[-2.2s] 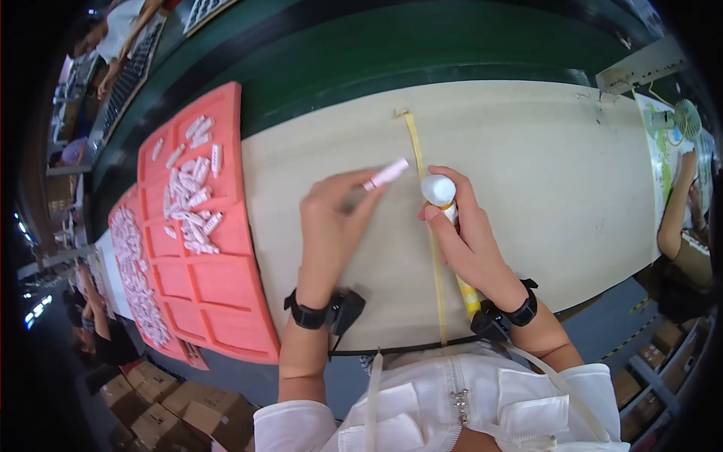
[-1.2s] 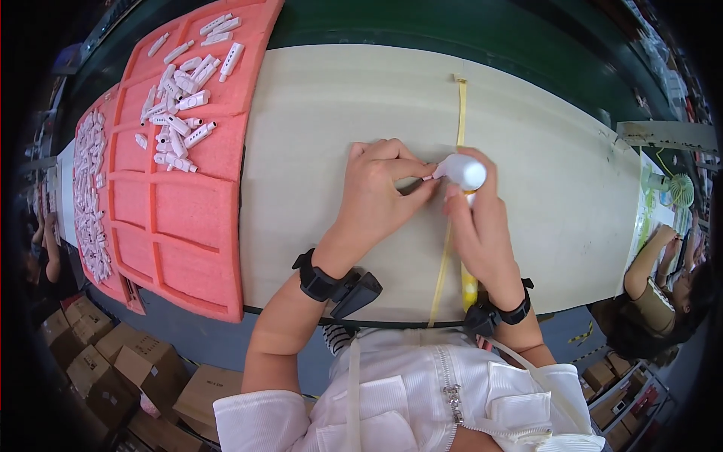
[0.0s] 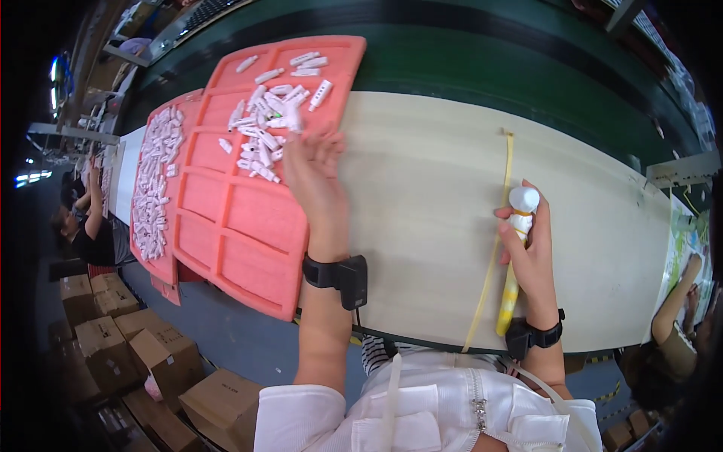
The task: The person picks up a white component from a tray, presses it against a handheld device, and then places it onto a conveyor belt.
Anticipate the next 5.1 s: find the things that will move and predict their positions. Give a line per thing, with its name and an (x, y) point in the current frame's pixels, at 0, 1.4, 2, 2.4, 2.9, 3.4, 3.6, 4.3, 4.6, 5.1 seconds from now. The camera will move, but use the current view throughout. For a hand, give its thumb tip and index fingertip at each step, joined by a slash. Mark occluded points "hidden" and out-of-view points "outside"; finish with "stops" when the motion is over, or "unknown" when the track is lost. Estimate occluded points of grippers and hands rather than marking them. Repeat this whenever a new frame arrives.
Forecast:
white-headed mallet with yellow handle: (520, 229) (491, 218) (495, 217) (500, 218) (499, 219) (503, 221) stops
left hand: (302, 134)/(312, 121) outside outside (268, 434)/outside (362, 429)/(377, 425) outside outside (260, 434)/(277, 444) outside (493, 368)/(498, 367)
right hand: (501, 222)/(521, 185) (487, 211)/(511, 176) (486, 215)/(501, 177) (491, 215)/(507, 177) (487, 217)/(503, 178) (490, 216)/(511, 177) (488, 216)/(509, 177) (483, 222)/(506, 180) (488, 228)/(508, 184) (490, 221)/(511, 179)

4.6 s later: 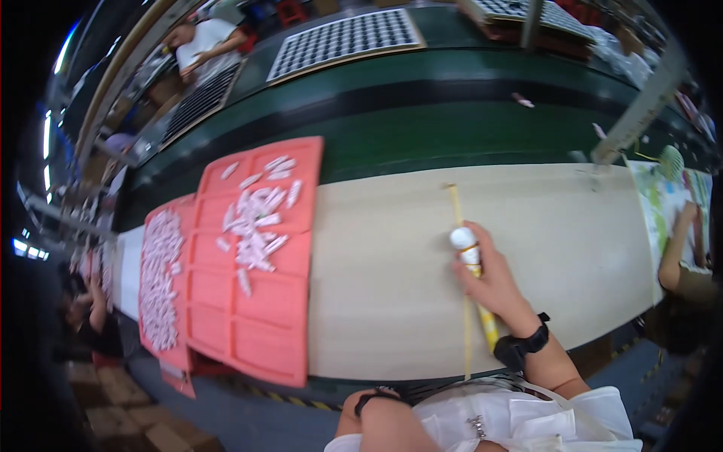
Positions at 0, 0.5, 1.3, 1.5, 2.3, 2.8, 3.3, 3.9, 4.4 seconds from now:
left hand: outside (486, 374)/(496, 375) outside outside outside (391, 355)/(382, 341) (314, 295)/(299, 297) (381, 164)/(383, 147) (420, 111)/(415, 105)

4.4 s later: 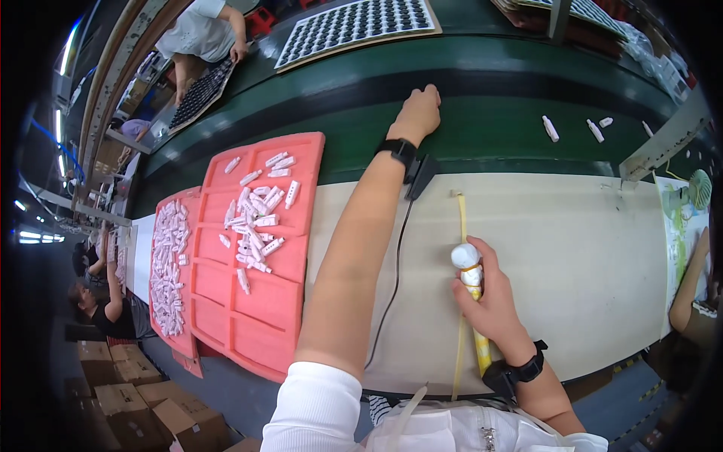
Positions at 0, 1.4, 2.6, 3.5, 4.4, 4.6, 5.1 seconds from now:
white-headed mallet with yellow handle: (473, 281) (503, 274) (494, 279) (486, 285) (494, 283) (496, 283) (485, 292)
small white plastic component: (550, 128) (550, 128) (550, 128) (460, 232) (439, 276) (438, 271) (435, 266)
left hand: (438, 103)/(432, 96) (457, 277)/(457, 263) (334, 216)/(325, 203) (447, 244)/(449, 224) (444, 277)/(456, 263) (447, 276)/(451, 265) (449, 270)/(449, 259)
right hand: (460, 283)/(472, 239) (487, 262)/(500, 233) (478, 266)/(488, 238) (467, 277)/(479, 243) (479, 271)/(487, 240) (480, 271)/(488, 239) (472, 284)/(476, 249)

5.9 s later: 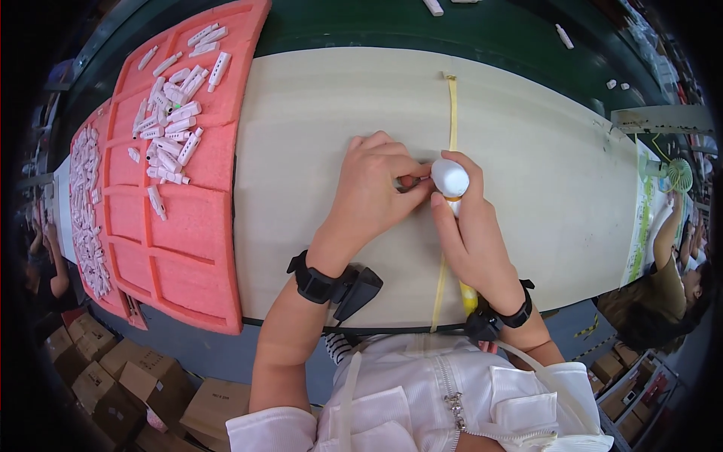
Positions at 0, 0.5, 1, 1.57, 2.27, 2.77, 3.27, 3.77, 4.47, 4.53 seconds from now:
white-headed mallet with yellow handle: (454, 211) (492, 193) (493, 194) (475, 196) (482, 205) (479, 210) (497, 194) (490, 193) (477, 194) (484, 194)
small white plastic component: (427, 177) (460, 174) (467, 177) hidden hidden hidden hidden hidden hidden hidden
small white plastic component: (433, 6) (433, 6) (433, 6) (433, 6) (481, 149) (452, 162) (477, 170) (408, 87) hidden hidden
small white plastic component: (597, 26) (597, 26) (597, 26) (597, 26) (597, 26) (597, 26) (597, 26) (597, 26) outside outside
left hand: (423, 184)/(421, 179) (442, 185)/(446, 174) (446, 185)/(447, 179) (311, 4)/(304, 7) (432, 163)/(429, 153) (436, 183)/(435, 171) (452, 185)/(457, 177) (351, 110)/(362, 97) outside (342, 2)/outside
right hand: (443, 194)/(453, 151) (472, 171)/(493, 140) (467, 175)/(492, 135) (449, 183)/(472, 142) (468, 189)/(475, 146) (458, 191)/(464, 152) (481, 172)/(495, 139) (462, 180)/(486, 136) (448, 184)/(466, 144) (456, 182)/(475, 144)

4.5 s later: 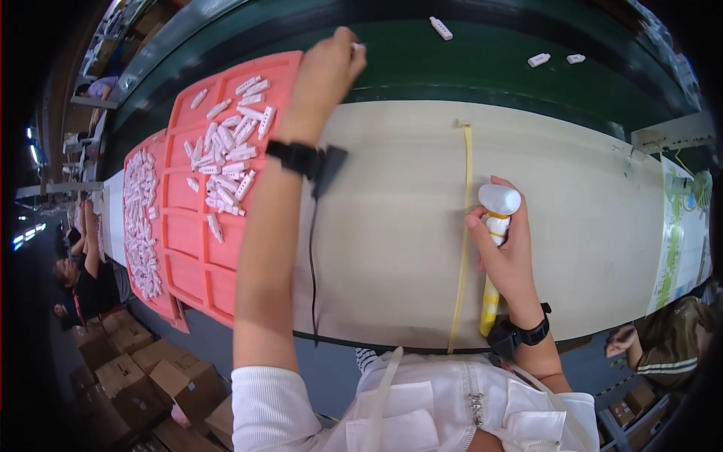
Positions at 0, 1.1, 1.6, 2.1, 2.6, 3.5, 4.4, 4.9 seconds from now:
white-headed mallet with yellow handle: (496, 231) (509, 230) (498, 234) (493, 232) (479, 234) (478, 243) (501, 234) (496, 230)
small white plastic component: (357, 47) (470, 216) (471, 222) hidden hidden hidden hidden hidden
small white plastic component: (441, 28) (441, 28) (441, 28) (441, 28) (336, 26) (456, 201) (474, 216) hidden
left hand: (361, 54)/(347, 47) (457, 227)/(457, 218) (456, 229)/(460, 212) (244, 111)/(254, 104) (344, 28)/(321, 18) (441, 217)/(441, 203) (456, 223)/(462, 211) (234, 127)/(247, 114)
right hand: (470, 221)/(488, 184) (490, 212)/(510, 177) (469, 222)/(500, 175) (466, 223)/(490, 180) (452, 229)/(472, 184) (468, 233)/(471, 194) (472, 220)/(497, 180) (469, 218)/(492, 177)

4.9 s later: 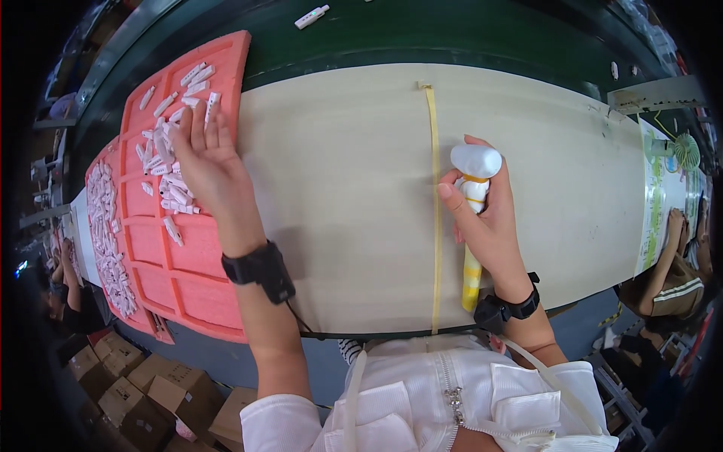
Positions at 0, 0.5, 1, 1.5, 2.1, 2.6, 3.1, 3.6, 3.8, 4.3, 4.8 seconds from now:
white-headed mallet with yellow handle: (473, 198) (461, 200) (455, 206) (452, 207) (466, 209) (452, 215) (462, 207) (479, 200) (476, 201) (470, 203) (464, 201)
small white plastic component: (312, 17) outside (351, 2) (399, 65) (409, 176) (420, 178) (422, 179) (449, 185) (445, 189) hidden hidden
small white plastic component: (486, 4) (486, 4) (486, 4) (416, 79) (401, 83) (401, 83) (401, 83) (401, 83) (401, 83) (401, 83) (407, 78)
left hand: (181, 115)/(195, 100) outside (369, 18)/(355, 2) (419, 90)/(397, 64) (407, 180)/(411, 168) (409, 192)/(405, 181) (407, 195)/(406, 182) (426, 198)/(432, 188) (431, 203)/(432, 185) (193, 147)/(209, 138) (415, 89)/(404, 72)
right hand: (443, 187)/(465, 141) (432, 193)/(450, 147) (426, 200)/(444, 153) (425, 202)/(442, 155) (446, 194)/(452, 151) (438, 204)/(438, 162) (439, 193)/(446, 151) (447, 190)/(473, 141) (442, 190)/(466, 142) (439, 193)/(464, 141) (435, 195)/(456, 146)

